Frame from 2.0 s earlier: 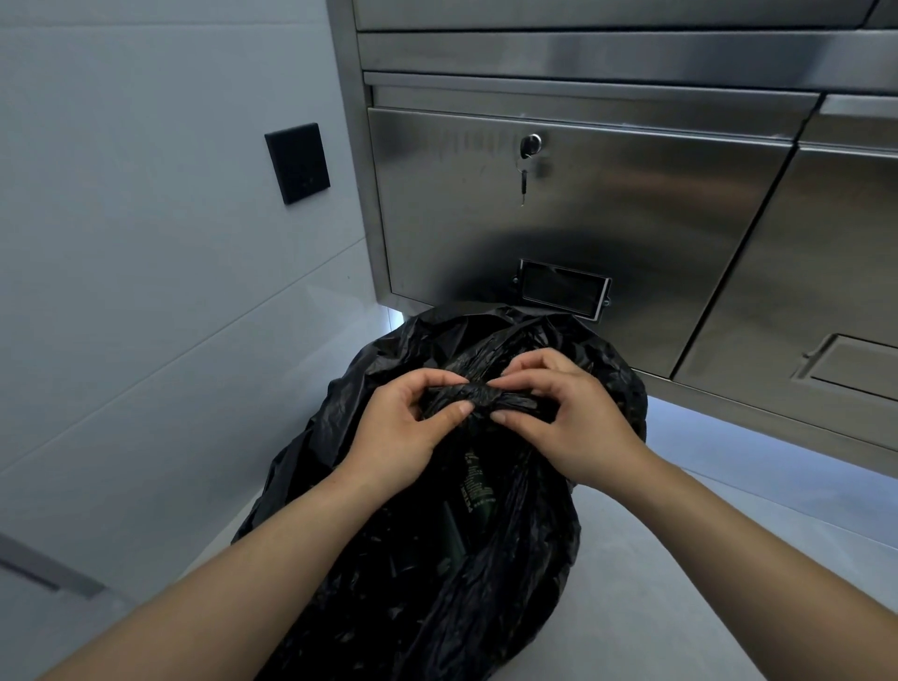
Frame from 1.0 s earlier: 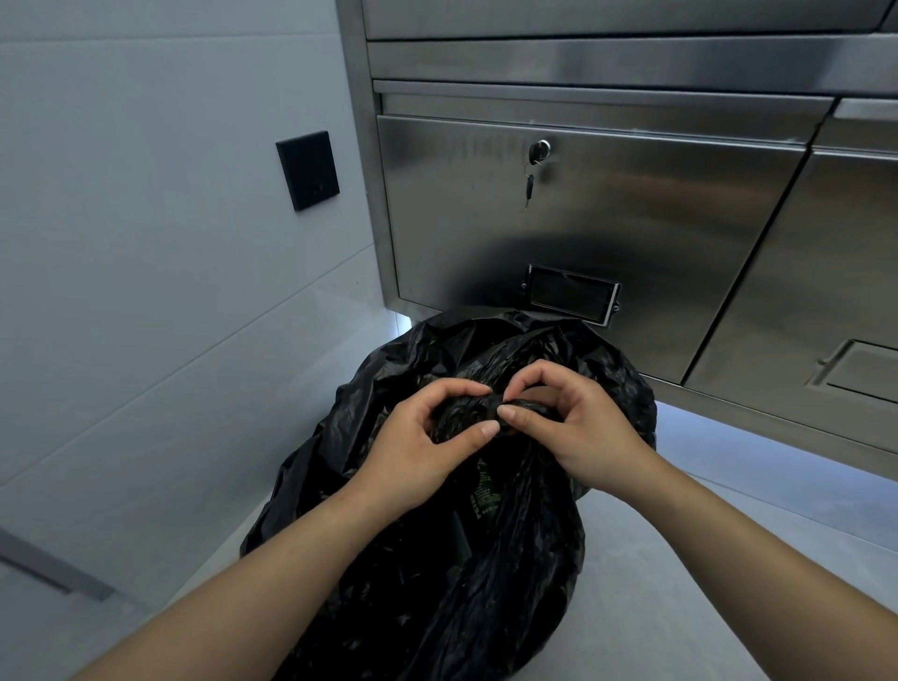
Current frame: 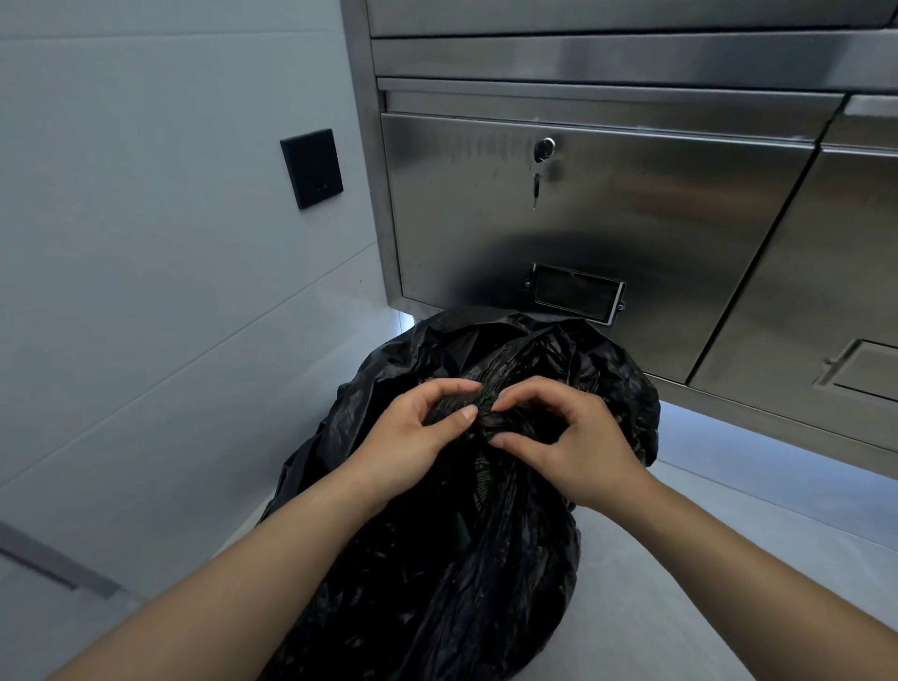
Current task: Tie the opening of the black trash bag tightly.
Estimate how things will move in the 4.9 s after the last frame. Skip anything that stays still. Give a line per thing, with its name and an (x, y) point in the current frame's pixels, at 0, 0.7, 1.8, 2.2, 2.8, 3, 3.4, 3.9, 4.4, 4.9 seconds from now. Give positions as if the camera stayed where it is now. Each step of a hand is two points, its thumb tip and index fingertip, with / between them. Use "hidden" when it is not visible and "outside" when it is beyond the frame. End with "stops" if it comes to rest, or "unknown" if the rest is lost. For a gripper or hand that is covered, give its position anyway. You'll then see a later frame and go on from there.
black trash bag: (452, 503) (451, 501) (449, 499) (456, 478) (465, 486) (466, 487) (461, 492) stops
left hand: (475, 407)/(485, 386) (480, 408)/(485, 394) (466, 409)/(474, 388) (449, 383)/(454, 373) (474, 388)/(480, 382) (485, 396)/(488, 386) (460, 394)/(468, 384) (463, 414)/(477, 407) (469, 427)/(472, 400) (460, 402)/(467, 390)
right hand: (487, 438)/(492, 407) (481, 448)/(481, 420) (518, 394)/(520, 401) (564, 372)/(566, 378) (528, 401)/(538, 387) (519, 402)/(528, 395) (558, 392)/(557, 396) (540, 413)/(550, 412) (528, 440)/(542, 437) (527, 428)/(540, 431)

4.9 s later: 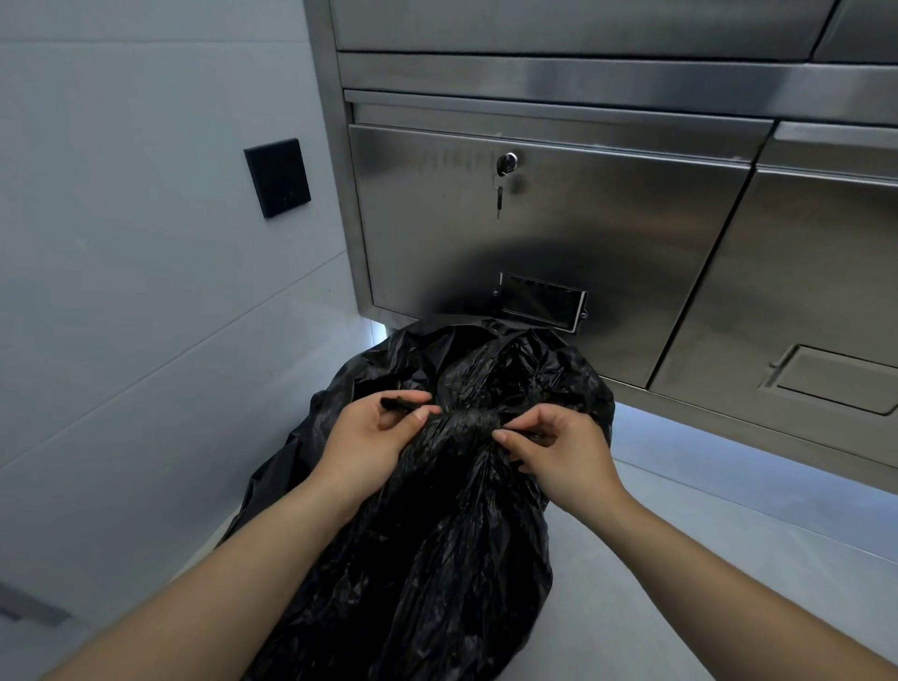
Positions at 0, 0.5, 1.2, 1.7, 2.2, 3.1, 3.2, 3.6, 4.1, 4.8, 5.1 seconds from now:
black trash bag: (425, 506) (413, 504) (411, 512) (416, 498) (406, 516) (411, 496) (413, 490) (418, 485) (411, 503) (426, 499) (430, 525)
left hand: (425, 410)/(433, 398) (394, 384)/(405, 377) (432, 424)/(438, 416) (400, 392)/(414, 389) (402, 432)/(414, 412) (422, 387)/(432, 375) (422, 373)/(431, 362) (401, 366)/(412, 358) (399, 392)/(421, 400) (399, 338)/(431, 353) (457, 394)/(446, 392)
right hand: (492, 434)/(504, 437) (526, 415)/(535, 424) (500, 435)/(507, 441) (550, 407)/(552, 405) (528, 446)/(532, 434) (535, 405)/(534, 408) (541, 391)/(546, 397) (570, 365)/(571, 372) (565, 376)/(567, 382) (525, 383)/(544, 382) (528, 388)/(549, 406)

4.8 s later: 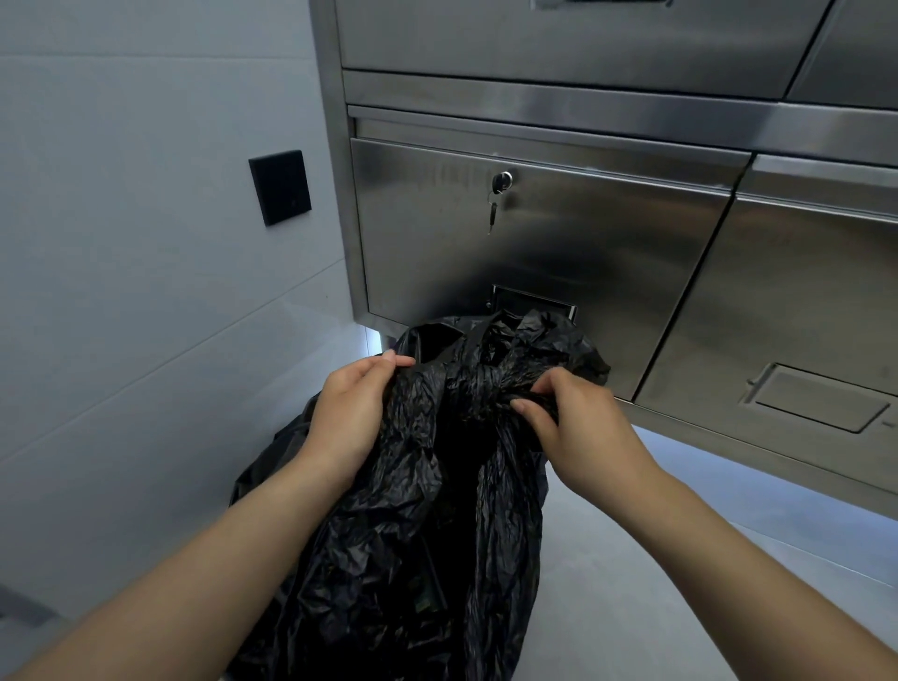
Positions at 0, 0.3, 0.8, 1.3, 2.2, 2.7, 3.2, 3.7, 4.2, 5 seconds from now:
black trash bag: (414, 503) (418, 528) (426, 528) (426, 520) (426, 517) (433, 510) (433, 514) (455, 508) (452, 534) (425, 490)
left hand: (393, 347)/(423, 362) (448, 402)/(437, 400) (453, 421)/(447, 402) (452, 414)/(440, 418) (428, 388)/(424, 401) (441, 379)/(455, 378) (424, 413)/(432, 413) (451, 414)/(459, 413) (472, 443)/(459, 445) (419, 408)/(418, 405)
right hand: (513, 393)/(531, 393) (515, 398)/(535, 416) (549, 421)/(557, 428) (545, 417)/(553, 422) (546, 419)/(562, 426) (570, 383)/(566, 379) (605, 449)/(607, 457) (679, 504)/(681, 504) (635, 523)/(659, 541) (580, 420)/(590, 418)

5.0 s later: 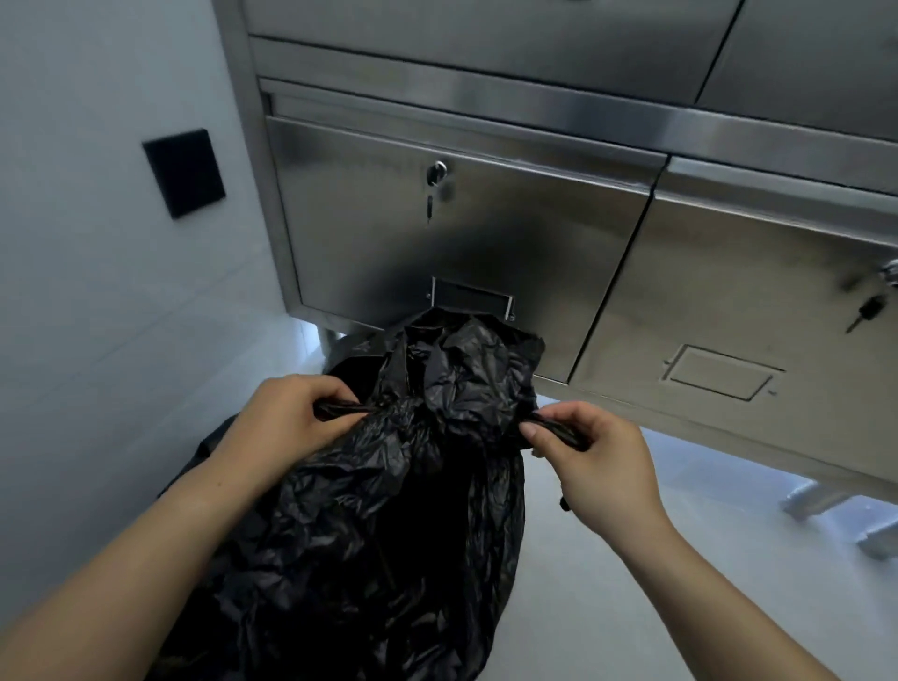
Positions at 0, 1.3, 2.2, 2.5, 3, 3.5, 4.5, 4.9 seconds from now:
black trash bag: (376, 506) (361, 507) (347, 523) (354, 527) (356, 539) (358, 529) (336, 548) (335, 558)
left hand: (364, 419)/(364, 419) (347, 311)/(329, 278) (356, 408)/(359, 384) (377, 400)/(384, 377) (413, 441)/(381, 383) (400, 415)/(387, 377) (368, 441)/(356, 425) (381, 447)/(350, 400)
right hand: (522, 423)/(531, 420) (492, 375)/(504, 358) (417, 421)/(424, 396) (413, 428)/(439, 389) (395, 433)/(404, 423) (412, 428)/(415, 413) (364, 429)/(354, 418) (389, 470)/(396, 416)

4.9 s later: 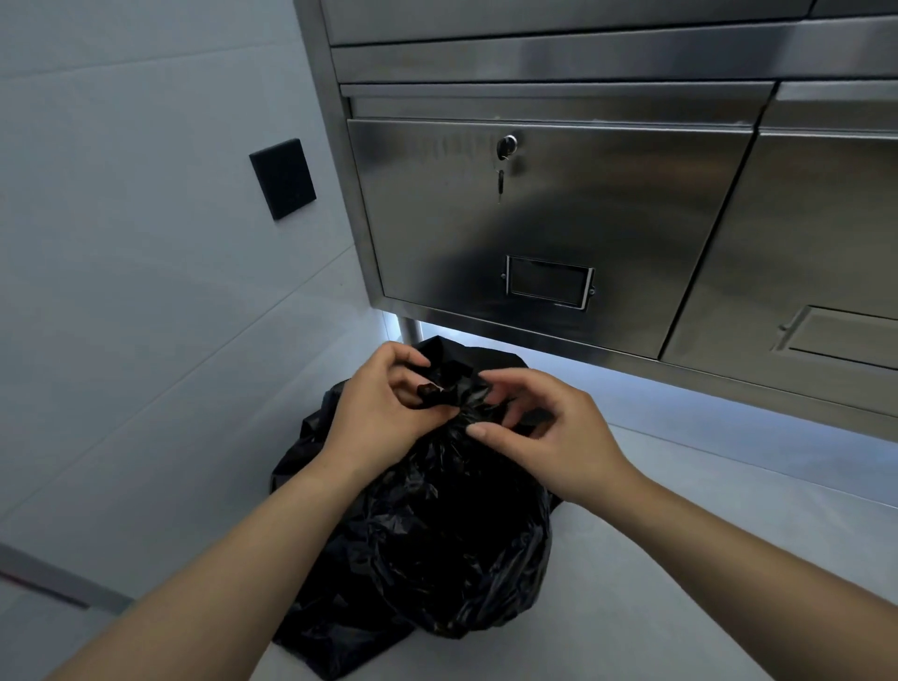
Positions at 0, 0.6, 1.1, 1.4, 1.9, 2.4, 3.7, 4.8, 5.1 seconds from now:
black trash bag: (424, 508) (431, 512) (421, 507) (422, 510) (424, 507) (420, 500) (416, 487) hidden hidden
left hand: (463, 408)/(431, 365) (456, 408)/(449, 389) (427, 389)/(421, 372) (450, 428)/(448, 409) (446, 449)/(451, 419) (424, 443)/(412, 415) (420, 424)/(421, 417) unknown
right hand: (471, 425)/(475, 376) (479, 414)/(478, 375) (492, 594)/(471, 541) (472, 449)/(476, 448) (453, 424)/(481, 357) (449, 442)/(444, 399) (437, 458)/(425, 413) unknown

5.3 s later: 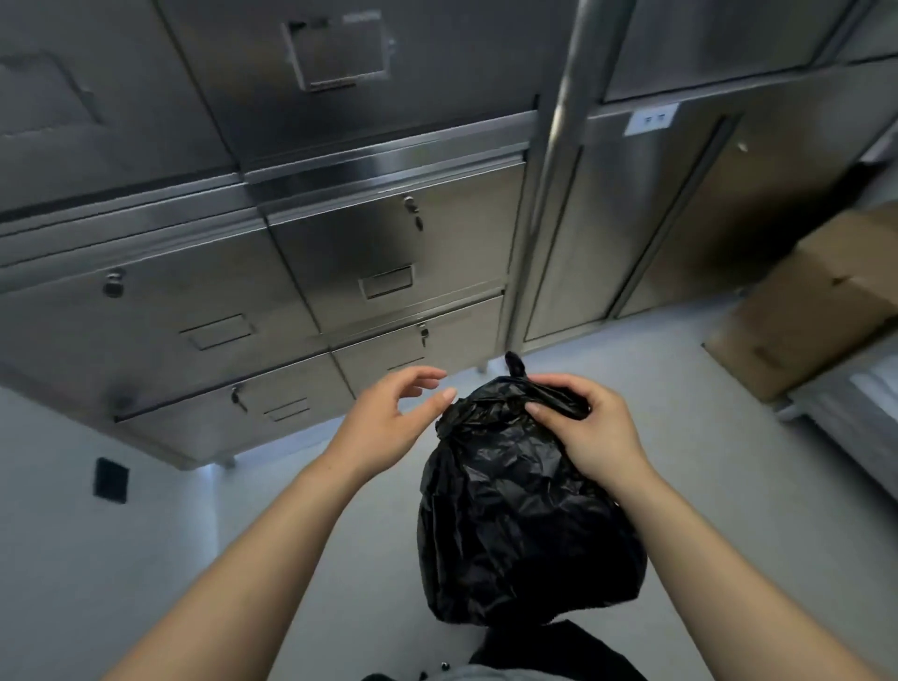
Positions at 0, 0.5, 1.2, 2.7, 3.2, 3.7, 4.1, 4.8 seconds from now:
black trash bag: (526, 506) (767, 392) outside outside outside outside outside outside
left hand: (451, 391)/(450, 378) (686, 285)/(672, 278) (810, 158)/(796, 159) outside outside outside outside outside
right hand: (524, 408)/(526, 383) (777, 301)/(791, 277) outside outside outside outside outside outside

